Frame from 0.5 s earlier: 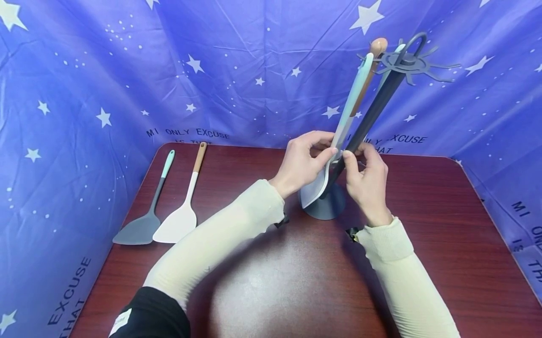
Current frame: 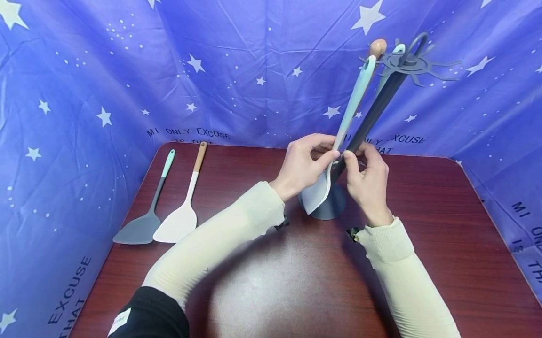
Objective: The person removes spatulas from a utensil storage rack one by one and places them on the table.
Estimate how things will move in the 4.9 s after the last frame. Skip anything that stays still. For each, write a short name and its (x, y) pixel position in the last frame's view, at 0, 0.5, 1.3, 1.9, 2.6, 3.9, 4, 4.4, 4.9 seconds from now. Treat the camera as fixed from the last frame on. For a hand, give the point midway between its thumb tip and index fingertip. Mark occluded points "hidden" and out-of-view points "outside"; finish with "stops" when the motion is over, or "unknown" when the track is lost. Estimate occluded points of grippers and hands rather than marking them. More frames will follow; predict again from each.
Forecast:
white spatula with mint handle: (340, 136) (342, 138) (342, 140) (325, 137) (292, 151) (237, 172) (235, 174) (229, 181) (226, 186)
left hand: (347, 147) (347, 150) (347, 153) (333, 148) (300, 159) (246, 171) (244, 172) (238, 178) (234, 183)

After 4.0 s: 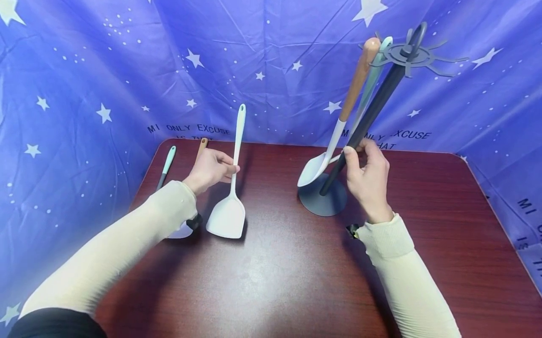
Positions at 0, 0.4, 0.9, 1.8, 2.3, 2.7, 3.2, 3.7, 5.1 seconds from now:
white spatula with mint handle: (235, 171) (229, 178) (227, 183) (225, 188) (224, 190) (225, 190) (224, 192) (225, 191) (227, 183)
left hand: (244, 168) (238, 174) (234, 180) (233, 184) (232, 186) (232, 187) (232, 188) (232, 188) (291, 157)

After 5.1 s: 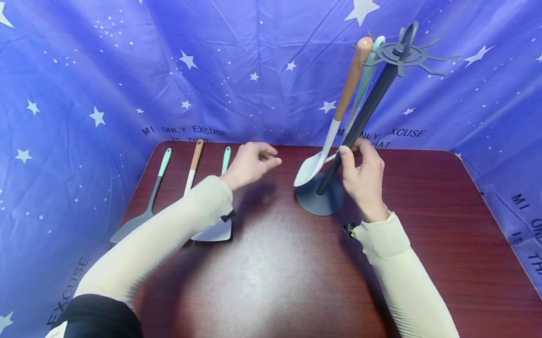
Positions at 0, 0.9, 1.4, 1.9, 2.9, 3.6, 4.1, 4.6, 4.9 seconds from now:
white spatula with wooden handle: (338, 117) (338, 118) (338, 121) (336, 125) (337, 130) (332, 130) (313, 130) (297, 134) (289, 139)
left hand: (287, 157) (342, 137) (340, 143) (339, 146) (339, 150) (335, 148) (322, 148) (306, 151) (298, 154)

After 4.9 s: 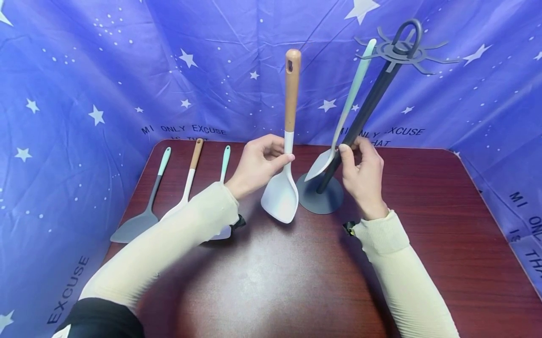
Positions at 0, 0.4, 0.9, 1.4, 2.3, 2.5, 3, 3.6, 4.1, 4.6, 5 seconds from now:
white spatula with wooden handle: (289, 138) (279, 149) (272, 161) (265, 170) (257, 179) (256, 180) (255, 183) (255, 186) stops
left hand: (299, 153) (288, 160) (281, 169) (273, 174) (265, 179) (264, 179) (263, 181) (263, 183) stops

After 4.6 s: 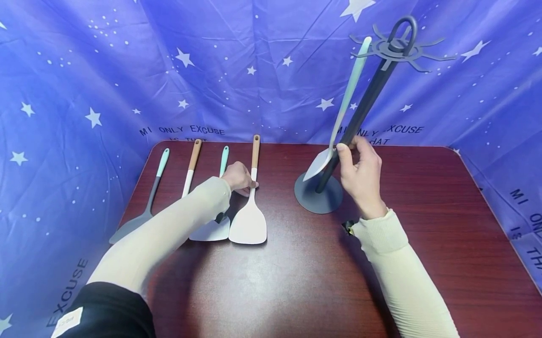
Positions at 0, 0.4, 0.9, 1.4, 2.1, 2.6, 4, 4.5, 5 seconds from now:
white spatula with wooden handle: (253, 189) (253, 189) (252, 189) (252, 189) (253, 190) (255, 167) stops
left hand: (261, 185) (261, 186) (260, 187) (260, 187) (260, 188) (261, 184) (327, 141) (342, 125) (347, 125)

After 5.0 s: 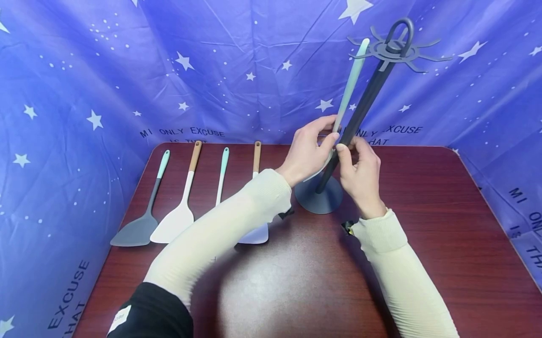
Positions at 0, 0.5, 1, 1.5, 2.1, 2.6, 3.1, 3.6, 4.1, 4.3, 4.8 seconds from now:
pale spatula with mint handle: (340, 115) (337, 117) (333, 125) (332, 129) (325, 126) (313, 127) (304, 134) (301, 148) (302, 167) (302, 173) (299, 181)
left hand: (346, 126) (343, 131) (339, 136) (339, 140) (332, 136) (322, 137) (313, 142) (311, 152) (313, 167) (313, 171) (309, 178)

